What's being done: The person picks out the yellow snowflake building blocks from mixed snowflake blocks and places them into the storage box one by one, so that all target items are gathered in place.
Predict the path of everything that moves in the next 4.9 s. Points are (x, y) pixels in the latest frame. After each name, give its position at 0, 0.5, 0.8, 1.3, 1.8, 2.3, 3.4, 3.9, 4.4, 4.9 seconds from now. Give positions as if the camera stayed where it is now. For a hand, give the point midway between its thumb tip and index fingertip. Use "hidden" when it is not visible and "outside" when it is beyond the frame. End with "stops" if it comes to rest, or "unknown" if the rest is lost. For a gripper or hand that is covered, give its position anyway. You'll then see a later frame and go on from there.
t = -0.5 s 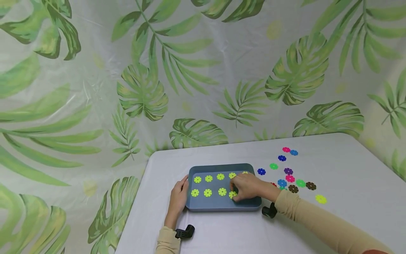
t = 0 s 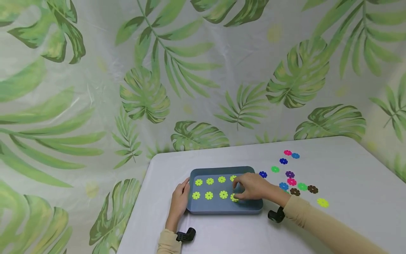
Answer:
yellow snowflake block: (323, 202) (323, 202) (323, 202) (323, 202) (323, 202) (323, 202) (324, 202) (312, 191) (291, 183) (275, 180)
right hand: (237, 192) (264, 187) (287, 192) (311, 197) (321, 202) (323, 203) (323, 202) (312, 192) (291, 184) (276, 181)

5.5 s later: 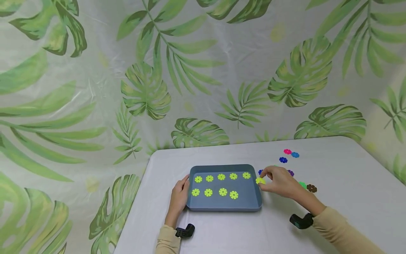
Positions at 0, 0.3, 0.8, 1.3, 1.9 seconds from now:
yellow snowflake block: (261, 181) (253, 185) (247, 189) stops
right hand: (262, 181) (254, 184) (249, 188) (250, 190) (251, 192)

